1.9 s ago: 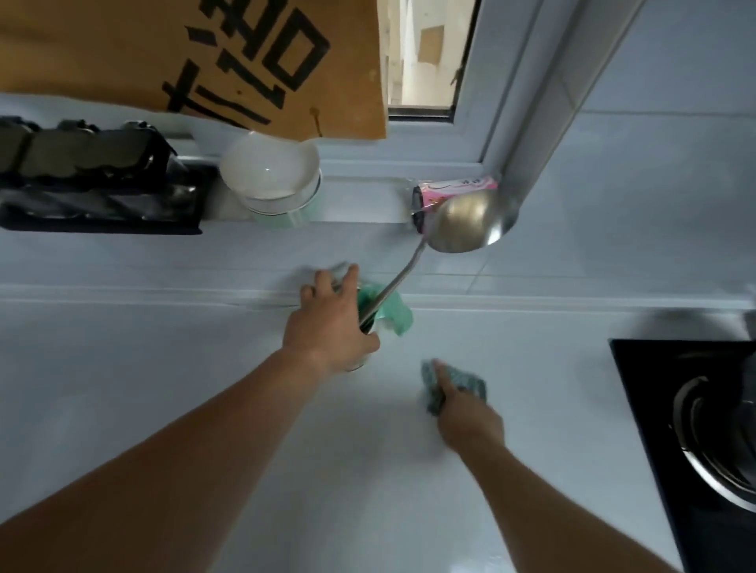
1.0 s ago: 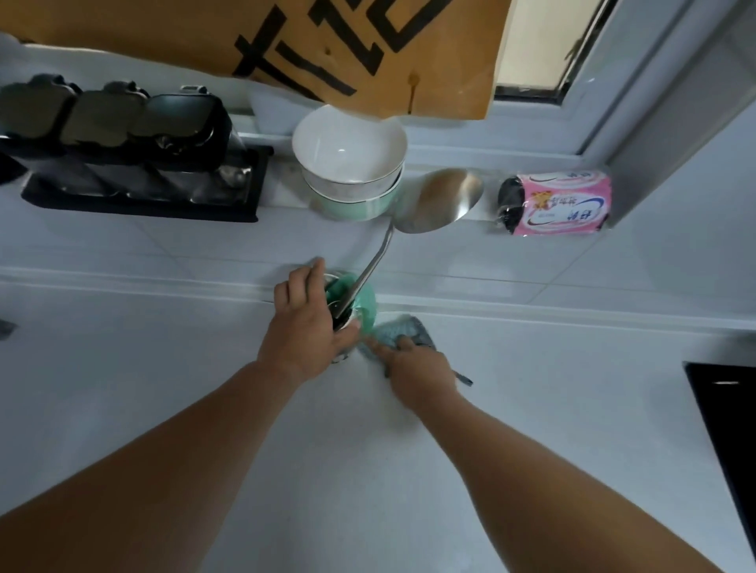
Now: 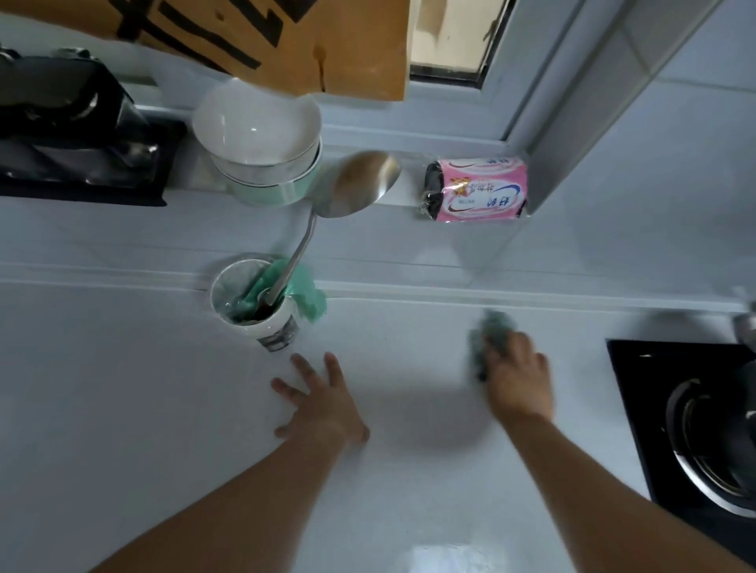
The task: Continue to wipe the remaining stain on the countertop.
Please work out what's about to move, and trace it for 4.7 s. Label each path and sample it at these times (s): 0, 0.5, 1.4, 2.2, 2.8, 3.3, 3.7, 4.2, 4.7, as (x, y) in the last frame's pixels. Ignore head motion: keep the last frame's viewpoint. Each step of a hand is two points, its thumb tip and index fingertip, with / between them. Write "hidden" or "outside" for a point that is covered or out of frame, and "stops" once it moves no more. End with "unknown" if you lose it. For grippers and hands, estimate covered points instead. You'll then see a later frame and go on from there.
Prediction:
blue-green cleaning cloth with loop: (491, 340) (361, 323) (482, 371) outside outside outside outside outside outside
left hand: (370, 427)/(327, 353) (371, 426)/(328, 350) (363, 412)/(326, 355) outside/(319, 506) outside/(320, 504) outside/(425, 554) outside/(433, 552) outside/(435, 556) outside/(438, 553)
right hand: (489, 359)/(487, 334) (355, 339)/(345, 318) (460, 396)/(460, 356) outside outside outside outside outside outside

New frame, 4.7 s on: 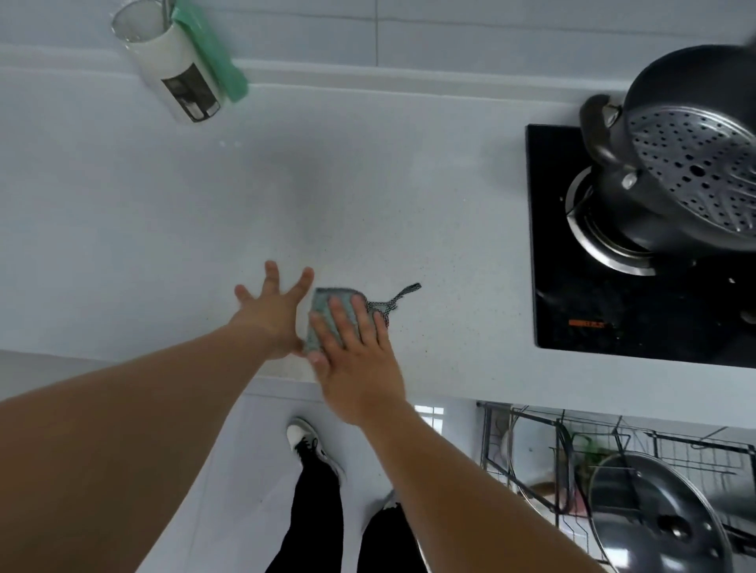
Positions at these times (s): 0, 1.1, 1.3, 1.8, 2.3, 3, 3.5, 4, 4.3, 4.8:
blue-green cleaning cloth with loop: (340, 313) (365, 239) (494, 201) (492, 160) (462, 107) (501, 106) (367, 187) (338, 341) (479, 300) (467, 349)
left hand: (307, 352)/(311, 269) (298, 339)/(309, 269) (290, 255)/(299, 254) (315, 207)/(323, 147) (303, 197)/(325, 147) (307, 197)/(323, 140) (311, 201)/(322, 140) (308, 247)/(324, 221) (317, 324)/(330, 297) (314, 393)/(316, 334)
right hand: (317, 350)/(320, 310) (361, 260)/(351, 231) (473, 214)/(495, 193) (469, 173)/(494, 150) (430, 120)/(463, 106) (469, 109)/(501, 102) (367, 211)/(358, 192) (336, 382)/(312, 349) (467, 327)/(463, 288) (492, 351)/(468, 328)

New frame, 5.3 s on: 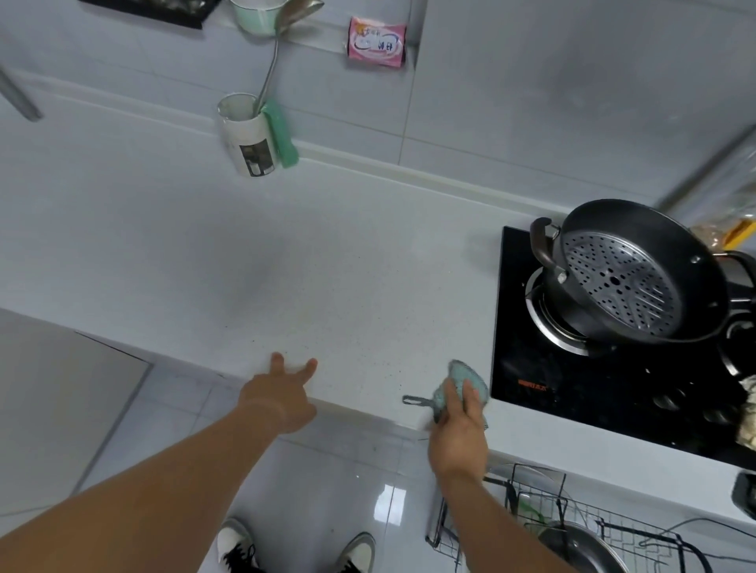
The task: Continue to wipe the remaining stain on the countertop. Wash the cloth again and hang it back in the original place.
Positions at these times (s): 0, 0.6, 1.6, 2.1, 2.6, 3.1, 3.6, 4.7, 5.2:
blue-green cleaning cloth with loop: (462, 388) (443, 359) (95, 294) (182, 273) outside (2, 222) outside outside outside
left hand: (308, 404)/(314, 357) (206, 358)/(210, 330) (42, 339)/(51, 291) (25, 335)/(55, 288) outside outside outside outside outside
right hand: (449, 422)/(455, 375) (437, 391)/(442, 362) (104, 320)/(95, 294) (153, 296)/(191, 284) (22, 270)/(1, 265) (22, 248)/outside outside outside outside

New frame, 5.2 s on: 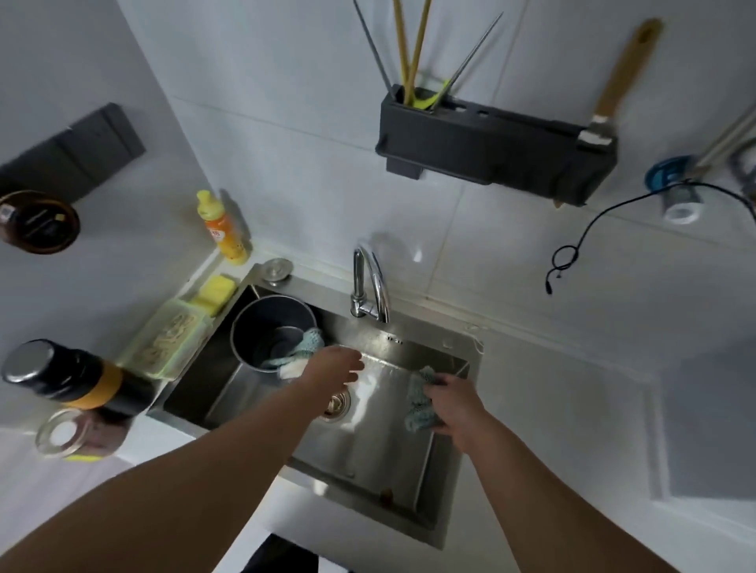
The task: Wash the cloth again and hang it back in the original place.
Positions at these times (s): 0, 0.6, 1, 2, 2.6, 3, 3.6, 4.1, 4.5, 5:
blue-green cleaning cloth with loop: (422, 399) (381, 367) (378, 357) (392, 374) (379, 365) (382, 370) (387, 369) (382, 356) (383, 357) (399, 351)
left hand: (354, 360)/(361, 360) (382, 320)/(385, 322) (380, 341)/(391, 361) (383, 360)/(391, 363) (369, 348)/(374, 350) (375, 369)/(372, 373) (384, 362)/(390, 372) (379, 354)/(370, 360) (372, 337)/(377, 333) (376, 352)/(392, 361)
right hand: (423, 388)/(419, 378) (399, 358)/(388, 354) (380, 336)/(369, 348) (402, 352)/(386, 357) (383, 367)/(383, 373) (405, 345)/(393, 352) (384, 374)/(382, 376) (375, 368)/(375, 367) (389, 358)/(380, 357) (389, 350)/(383, 344)

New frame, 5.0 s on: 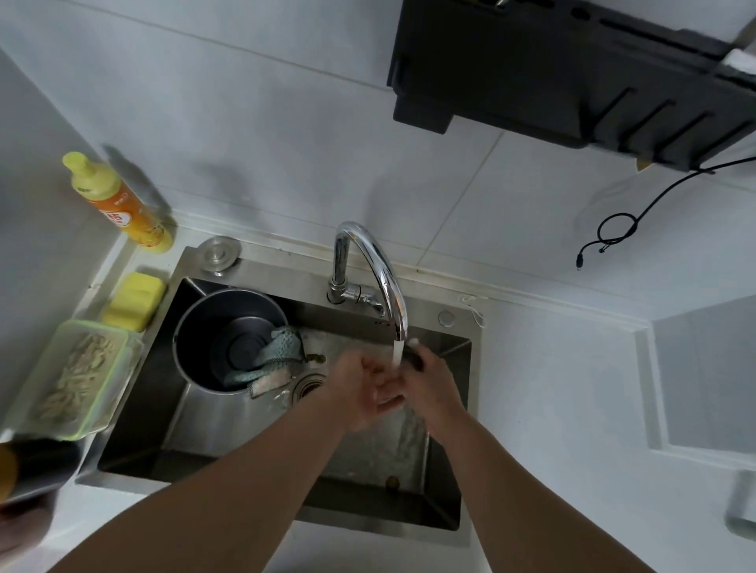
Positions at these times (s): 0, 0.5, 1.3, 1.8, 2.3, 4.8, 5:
blue-green cleaning cloth with loop: (409, 358) (414, 390) (393, 399) (390, 385) hidden hidden hidden
left hand: (380, 363)/(400, 370) (401, 375)/(407, 381) (393, 357)/(380, 338) (379, 351)/(405, 369) (367, 378)/(385, 385) unknown
right hand: (397, 360)/(388, 352) (438, 388)/(433, 395) (390, 356)/(370, 359) (367, 355)/(363, 358) (380, 358)/(379, 346) unknown

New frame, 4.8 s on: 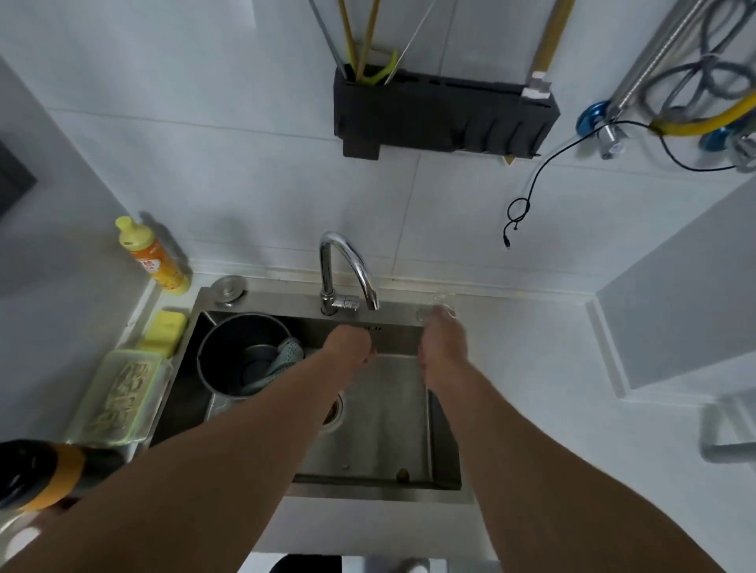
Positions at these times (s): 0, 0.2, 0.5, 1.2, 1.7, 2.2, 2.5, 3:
blue-green cleaning cloth with loop: hidden hidden hidden (497, 263) (390, 275) (452, 302) (440, 289) (492, 294)

